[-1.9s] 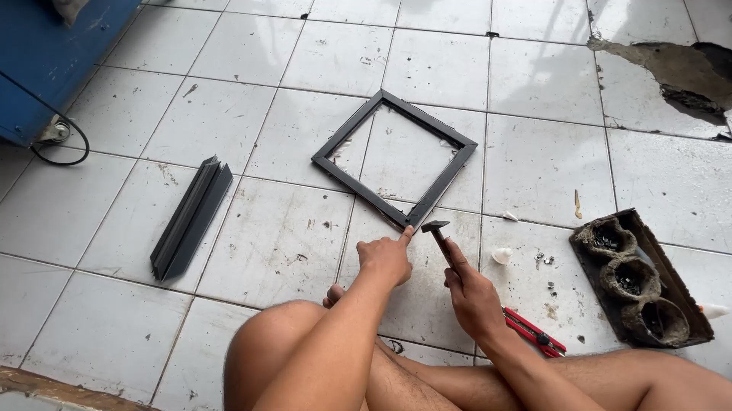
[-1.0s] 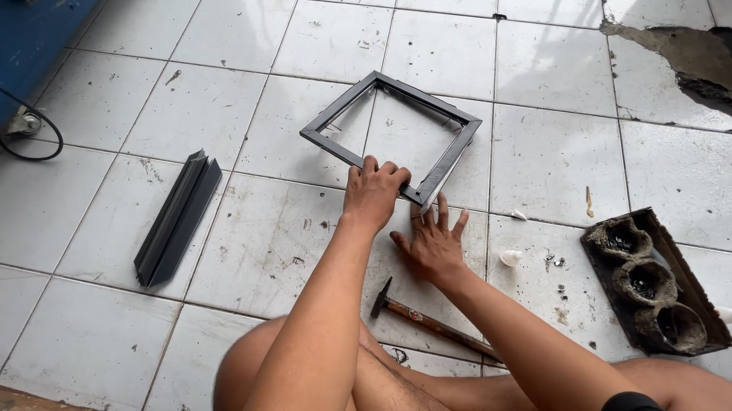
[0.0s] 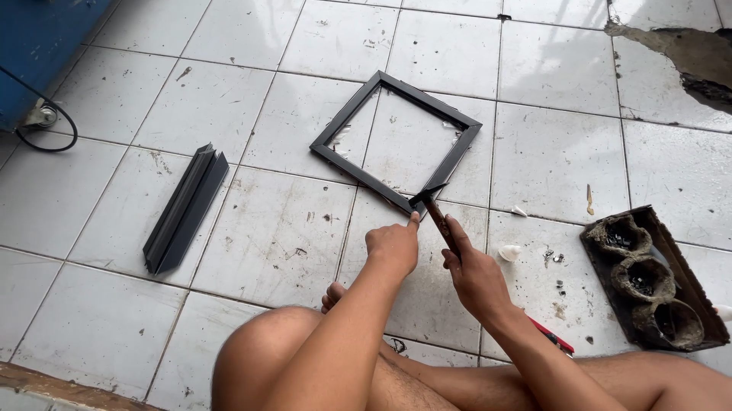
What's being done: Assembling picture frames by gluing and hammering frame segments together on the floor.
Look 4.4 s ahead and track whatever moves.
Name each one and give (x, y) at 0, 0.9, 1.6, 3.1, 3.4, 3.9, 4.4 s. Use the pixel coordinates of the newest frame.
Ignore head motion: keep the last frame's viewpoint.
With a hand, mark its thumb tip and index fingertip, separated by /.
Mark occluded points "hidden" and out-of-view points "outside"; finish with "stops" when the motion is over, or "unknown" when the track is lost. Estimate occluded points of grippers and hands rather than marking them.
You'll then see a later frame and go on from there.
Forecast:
small hammer with wooden handle: (446, 232) (443, 234) (446, 228) (445, 235) (457, 282) (453, 316) (453, 316)
left hand: (402, 246)/(411, 216) (400, 243)/(412, 217) (399, 245)/(413, 219) (402, 245)/(412, 217) (409, 246)/(412, 213) (433, 244)/(422, 251) (419, 253)/(407, 237)
right hand: (449, 252)/(451, 217) (450, 251)/(437, 220) (449, 248)/(440, 212) (448, 255)/(443, 223) (457, 284)/(461, 296) (586, 285)/(586, 276) (564, 302)/(568, 300)

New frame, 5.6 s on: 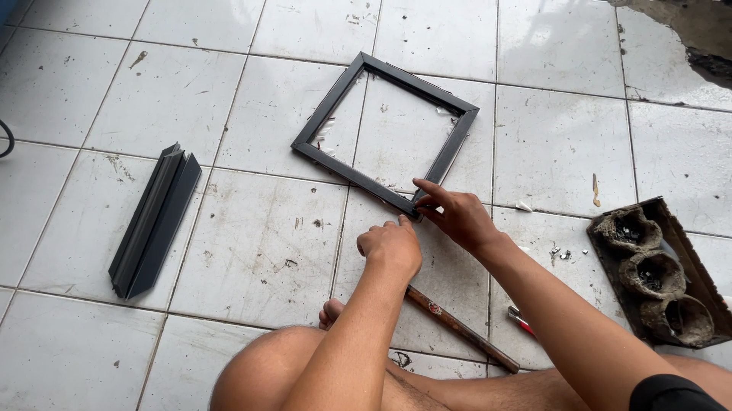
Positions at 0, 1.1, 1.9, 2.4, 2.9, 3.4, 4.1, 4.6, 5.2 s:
dark square picture frame: (385, 135) (382, 138) (384, 139) (380, 135) (377, 135) (376, 136) (377, 130) (418, 129) (394, 114)
small hammer with wooden handle: (453, 323) (458, 239) (445, 242) (439, 250) (439, 251) (440, 249) (430, 341) stops
left hand: (399, 251)/(400, 221) (398, 250)/(408, 220) (392, 258)/(403, 220) (393, 256)/(402, 219) (397, 255)/(401, 220) (397, 255)/(401, 217) (357, 127)/(353, 118) (320, 156)/(304, 162) (309, 149)/(367, 166)
right hand: (425, 208)/(416, 177) (461, 257)/(457, 216) (448, 256)/(435, 219) (440, 257)/(426, 223) (437, 259)/(425, 222) (442, 256)/(430, 219) (378, 208)/(374, 186) (482, 172)/(459, 168) (423, 223)/(433, 199)

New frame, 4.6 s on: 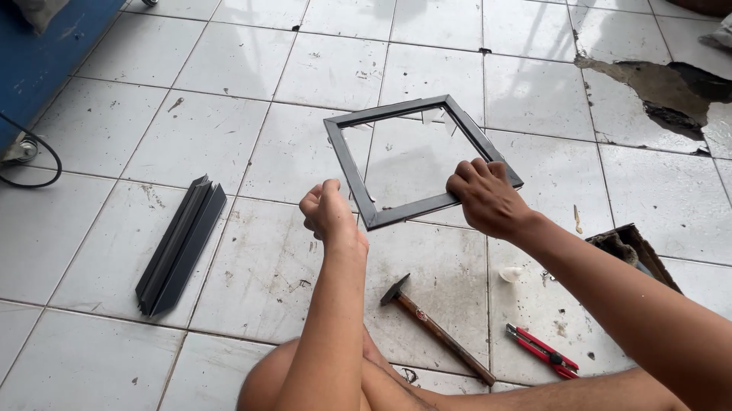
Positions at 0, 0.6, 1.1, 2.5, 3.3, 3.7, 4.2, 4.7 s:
dark square picture frame: (421, 161) (400, 146) (362, 163) (398, 162) stops
left hand: (337, 182)/(322, 188) (330, 175)/(378, 190) (320, 197)/(359, 198) (393, 212)/(388, 212) (450, 305)/(434, 305) (432, 289)/(425, 292) (405, 282)/(405, 254) (406, 274)/(407, 241)
right hand: (477, 198)/(457, 195) (425, 246)/(434, 226) (401, 285)/(419, 296) (422, 217)/(415, 235) (591, 310)/(585, 303) (567, 312)/(561, 300) (525, 245)/(522, 248) (415, 224)/(411, 221)

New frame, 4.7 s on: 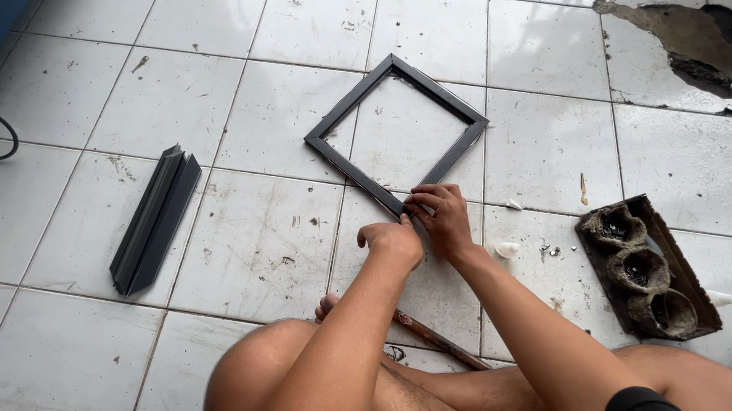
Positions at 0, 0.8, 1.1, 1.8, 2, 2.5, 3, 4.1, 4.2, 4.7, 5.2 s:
small hammer with wooden handle: (432, 338) (432, 338) (430, 303) (432, 233) stops
left hand: (399, 256)/(402, 220) (385, 255)/(384, 231) (377, 246)/(374, 241) (385, 256)/(393, 220) (382, 254)/(392, 219) (381, 248)/(395, 219) (381, 251)/(394, 221) (385, 244)/(393, 222) (383, 248)/(395, 219) (383, 245)/(392, 221) (384, 241)/(396, 218)
right hand: (410, 202)/(406, 199) (407, 277)/(411, 268) (432, 317)/(430, 306) (451, 270)/(437, 231) (450, 271)/(435, 234) (444, 270)/(430, 232) stops

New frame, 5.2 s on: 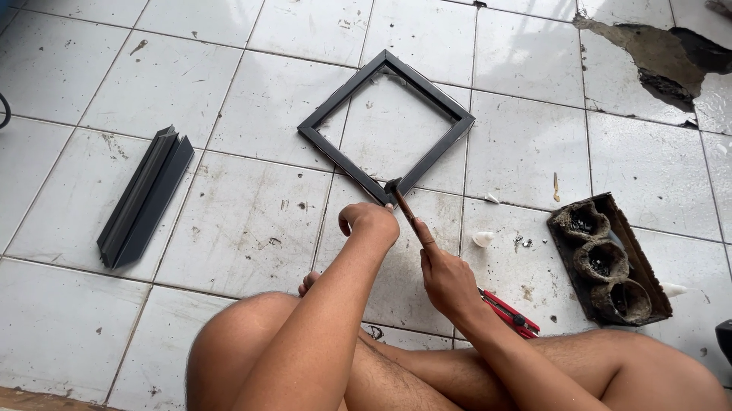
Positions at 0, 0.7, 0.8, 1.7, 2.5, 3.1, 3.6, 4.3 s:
small hammer with wooden handle: (416, 224) (434, 245) (433, 260) (424, 301) (424, 301) (424, 301) (424, 301) (430, 224)
left hand: (374, 230)/(386, 209) (375, 225)/(387, 209) (377, 226)/(383, 217) (393, 247)/(392, 243) (388, 259)/(392, 266) (395, 262)/(391, 257) (393, 256)/(387, 248) (363, 256)/(378, 215)
right hand: (424, 254)/(415, 219) (440, 260)/(440, 281) (437, 270)/(443, 293) (560, 246)/(563, 245) (395, 204)/(384, 195) (394, 202)/(388, 168) (400, 197)/(400, 167) (431, 250)/(436, 218)

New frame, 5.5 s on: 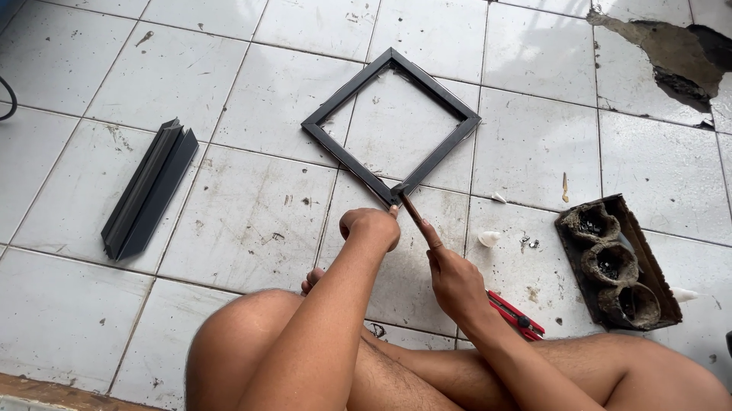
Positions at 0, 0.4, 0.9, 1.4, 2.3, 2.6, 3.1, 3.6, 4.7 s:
dark square picture frame: (390, 127) (390, 129) (387, 131) (385, 130) (419, 120) (405, 127) (377, 131) (381, 132) (380, 137)
small hammer with wooden handle: (426, 228) (424, 231) (429, 233) (400, 307) stops
left hand: (371, 239)/(390, 210) (371, 241)/(391, 212) (372, 240)/(390, 213) (373, 135)/(361, 116) (344, 145)/(367, 159) (364, 153)/(377, 158) (367, 164)/(368, 170) (378, 171)/(357, 184) (386, 250)/(389, 233)
right hand: (432, 256)/(422, 220) (433, 255)/(419, 221) (438, 262)/(432, 227) (391, 254)/(391, 245) (478, 167)/(460, 164) (475, 158)/(465, 131) (370, 249)/(375, 224) (559, 241)/(557, 233) (559, 248)/(559, 247)

